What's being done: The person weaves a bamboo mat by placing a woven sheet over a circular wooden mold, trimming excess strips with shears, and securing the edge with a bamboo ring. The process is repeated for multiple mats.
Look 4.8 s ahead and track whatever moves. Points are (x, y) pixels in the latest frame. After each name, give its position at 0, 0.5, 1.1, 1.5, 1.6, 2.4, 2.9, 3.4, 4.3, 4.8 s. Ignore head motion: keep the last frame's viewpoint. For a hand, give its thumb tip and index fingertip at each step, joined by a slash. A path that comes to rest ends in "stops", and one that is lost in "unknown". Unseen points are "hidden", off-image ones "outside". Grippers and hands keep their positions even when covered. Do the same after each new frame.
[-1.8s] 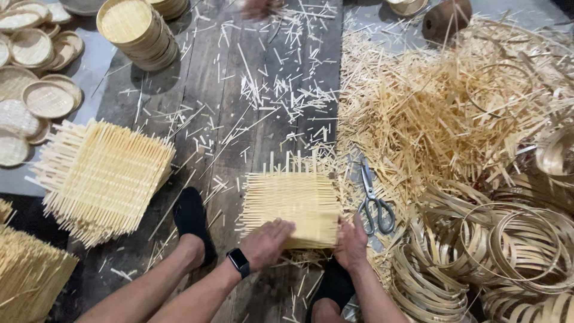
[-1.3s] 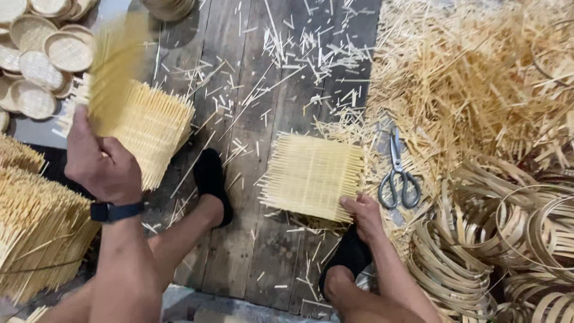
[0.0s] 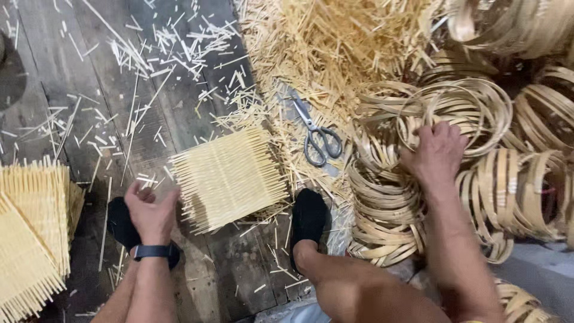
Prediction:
thin bamboo ring: (439, 121) (331, 137) (295, 246) (297, 245) (294, 239) (250, 189) (242, 191) (235, 174) (238, 174) (240, 173)
left hand: (178, 189)/(141, 183) (246, 168)/(253, 152) (207, 181)/(259, 195) (201, 174)/(231, 223) (196, 173)/(229, 220) (194, 159)/(208, 173) (188, 163)/(194, 183) (195, 174)/(194, 176) (208, 182)/(201, 178) (208, 182)/(202, 179)
right hand: (400, 148)/(414, 135) (370, 172)/(364, 170) (251, 224)/(247, 205) (242, 220)/(250, 209) (237, 220)/(250, 209) (282, 141)/(282, 159) (276, 139)/(284, 163) (267, 160)/(268, 155) stops

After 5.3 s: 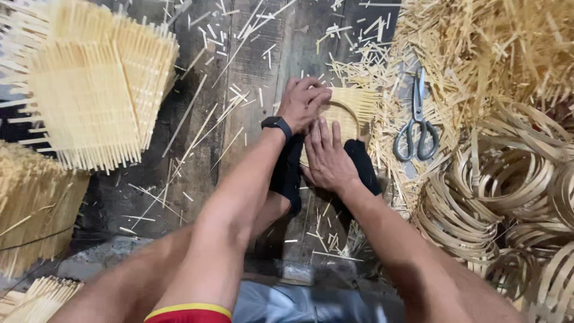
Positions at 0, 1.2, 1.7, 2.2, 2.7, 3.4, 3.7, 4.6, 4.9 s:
woven bamboo mat: (335, 124) (334, 130) (320, 127) (321, 130) (329, 138) (326, 137) (328, 132) (328, 127) (331, 128)
round wooden mold with block handle: hidden (319, 117) (305, 127) (311, 129) (321, 138) (318, 141) (319, 135) stops
metal shears: (417, 119) (417, 119) (397, 126) (363, 153) (364, 149) (372, 141) (372, 138) (371, 135) (367, 131)
left hand: (325, 96)/(327, 91) (308, 140)/(317, 136) (320, 136)/(290, 99) (318, 147)/(310, 101) (329, 154)/(320, 115) (338, 154)/(324, 111) (331, 161)/(322, 114) (327, 156)/(321, 111) (319, 158)/(330, 114)
right hand: (299, 166)/(307, 126) (438, 147)/(441, 148) (385, 153)/(399, 144) (349, 160)/(352, 172) (369, 166)/(384, 156) (370, 154)/(388, 141) (377, 149)/(388, 140) (369, 149)/(386, 137) (366, 147)/(385, 136)

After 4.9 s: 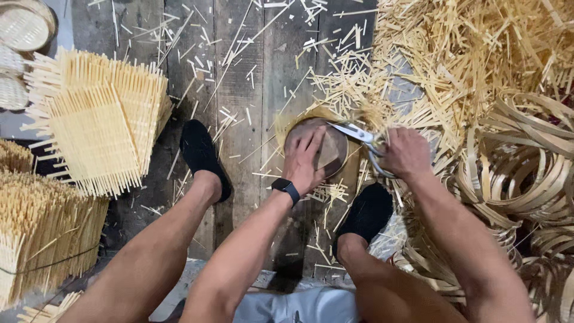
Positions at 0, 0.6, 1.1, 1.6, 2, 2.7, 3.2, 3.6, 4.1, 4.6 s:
woven bamboo mat: (316, 145) (317, 143) (323, 148) (324, 147) (329, 142) (336, 147) (334, 145) (332, 135) (333, 129) (335, 128)
thin bamboo ring: hidden hidden (323, 148) (324, 147) (329, 143) (336, 147) (334, 145) (332, 135) (333, 129) (335, 128)
round wooden mold with block handle: (317, 148) (316, 144) (322, 149) (324, 147) (329, 144) (335, 146) (333, 142) (330, 132) (333, 125) (345, 131)
metal shears: (369, 139) (372, 136) (367, 136) (367, 134) (430, 118) (456, 113) stops
left hand: (320, 170)/(324, 127) (333, 169)/(331, 131) (318, 175)/(339, 148) (331, 174)/(346, 142) (321, 115)/(314, 108) (318, 113)/(312, 111) (305, 131)/(305, 133) (315, 147)/(319, 144) (317, 142)/(318, 139) (326, 128)/(324, 113)
right hand: (376, 153)/(397, 139) (378, 152)/(400, 140) (380, 150)/(402, 141) (382, 148)/(397, 136) (406, 143)/(447, 126) (363, 145)/(371, 146) (366, 140)/(369, 145) (361, 145)/(363, 147) (355, 147)/(360, 146) (336, 147)/(368, 123)

